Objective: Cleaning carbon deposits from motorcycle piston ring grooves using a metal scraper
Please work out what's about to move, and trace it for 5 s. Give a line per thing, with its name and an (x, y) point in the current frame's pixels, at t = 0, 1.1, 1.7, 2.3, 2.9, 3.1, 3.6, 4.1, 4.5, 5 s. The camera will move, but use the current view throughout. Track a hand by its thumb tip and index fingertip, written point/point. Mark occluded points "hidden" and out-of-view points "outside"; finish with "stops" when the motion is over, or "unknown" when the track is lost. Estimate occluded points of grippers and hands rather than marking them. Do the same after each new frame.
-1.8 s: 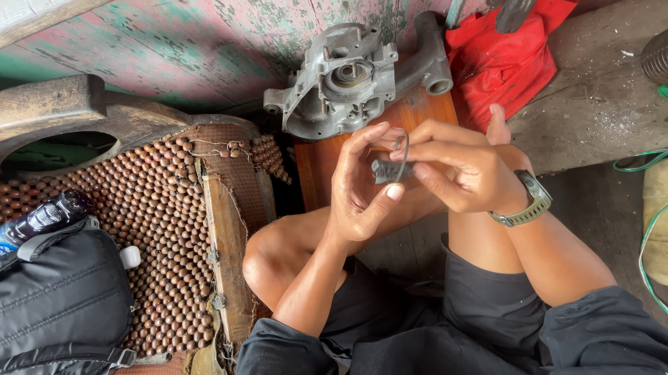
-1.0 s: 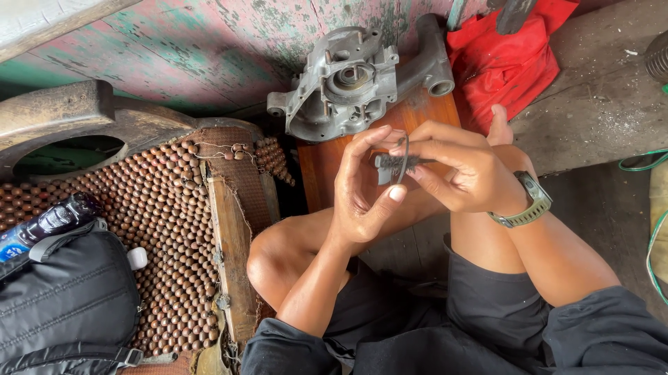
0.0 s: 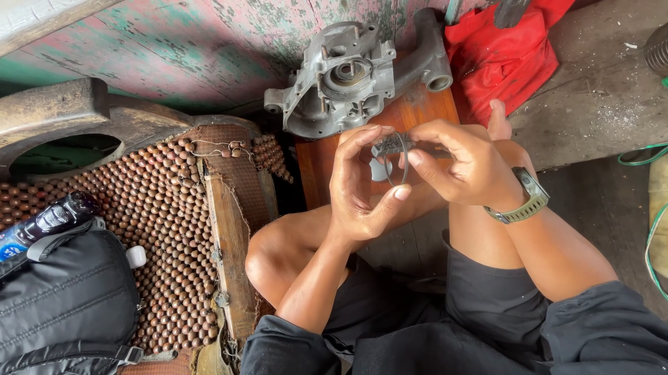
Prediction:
small black wire brush: (401, 145) (394, 167) (398, 167) (397, 170) (397, 168) (395, 169) (401, 164) stops
right hand: (412, 151)/(409, 143) (399, 165)/(395, 161) (397, 169)/(394, 166) (397, 170)/(393, 169) (397, 170)/(397, 168) (395, 170)/(397, 168) (401, 167)/(400, 164) stops

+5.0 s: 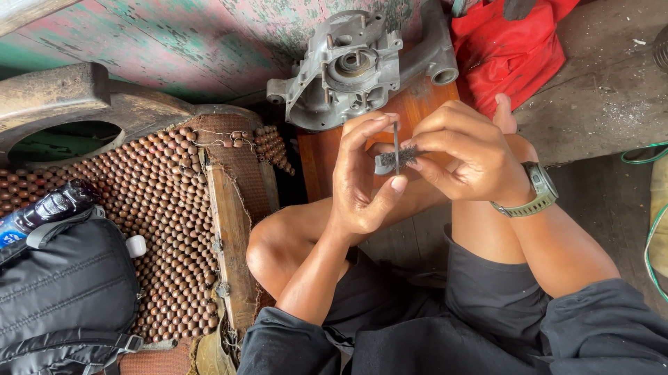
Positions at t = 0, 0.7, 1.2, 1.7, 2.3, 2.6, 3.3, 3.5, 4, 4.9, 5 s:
left hand: (405, 178)/(384, 118) (404, 179)/(379, 115) (407, 178)/(380, 115) (407, 180)/(393, 117) (408, 180)/(396, 118) (407, 182)/(400, 122) stops

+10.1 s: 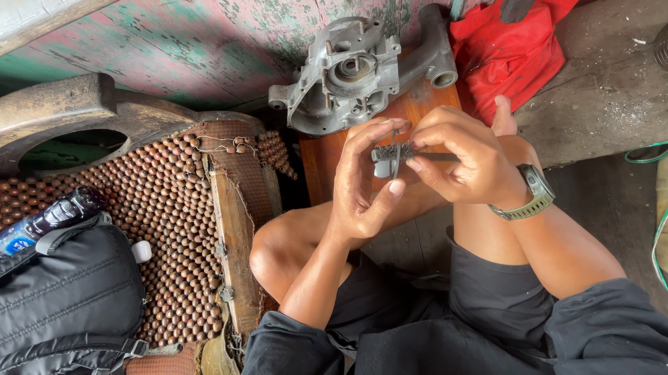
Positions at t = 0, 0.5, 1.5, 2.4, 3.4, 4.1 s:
left hand: (401, 182)/(388, 124) (403, 182)/(385, 125) (408, 184)/(392, 118) (404, 180)/(396, 117) (409, 176)/(395, 115) (407, 181)/(403, 126)

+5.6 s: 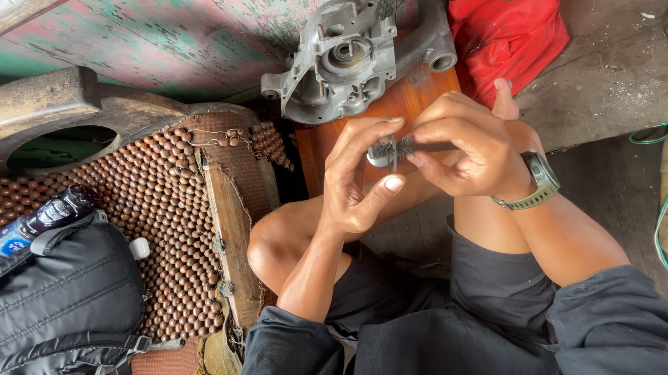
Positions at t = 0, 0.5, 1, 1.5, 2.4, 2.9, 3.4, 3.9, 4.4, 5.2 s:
left hand: (402, 178)/(397, 122) (403, 179)/(397, 123) (403, 179)/(397, 122) (401, 179)/(396, 123) (402, 183)/(393, 121) (397, 182)/(390, 116) (397, 178)/(387, 111) (395, 177)/(386, 111) (397, 179)/(385, 111) (398, 180)/(381, 103)
right hand: (408, 150)/(409, 141) (407, 158)/(405, 149) (410, 149)/(411, 141) (408, 155)/(406, 146) (407, 153)/(408, 144) (407, 151)/(406, 144) (411, 153)/(404, 143) (410, 149)/(403, 141) (407, 151)/(399, 140) (410, 138)/(401, 128)

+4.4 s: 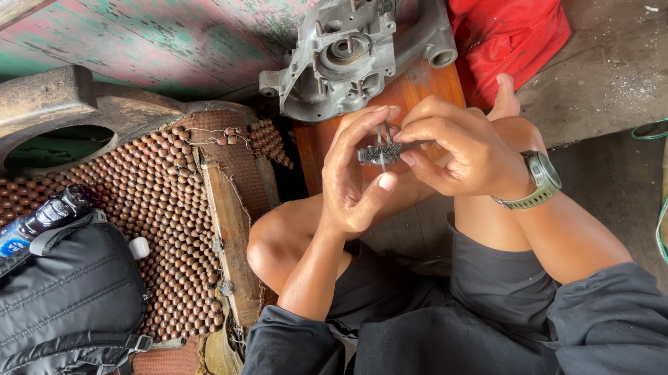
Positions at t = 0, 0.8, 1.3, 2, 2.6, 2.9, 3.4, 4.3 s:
thin metal piston ring: (383, 145) (389, 147) (387, 153) (394, 148) (382, 135) (374, 128) (370, 128) (369, 126)
small black wire brush: (391, 151) (397, 138) (395, 137) (395, 135) (390, 124) (385, 131) (382, 125) (381, 133)
left hand: (396, 178)/(383, 109) (397, 179)/(379, 101) (397, 185)/(392, 117) (404, 178)/(389, 110) (394, 156)/(378, 107) (383, 149)/(374, 105) (372, 146)/(368, 108) (371, 147)/(366, 110)
right hand: (407, 149)/(398, 138) (409, 136)/(400, 125) (410, 136)/(401, 128) (409, 131)/(402, 124) (413, 129)/(406, 121) (407, 134)/(401, 129) (409, 137)/(398, 130) (404, 139)/(395, 131)

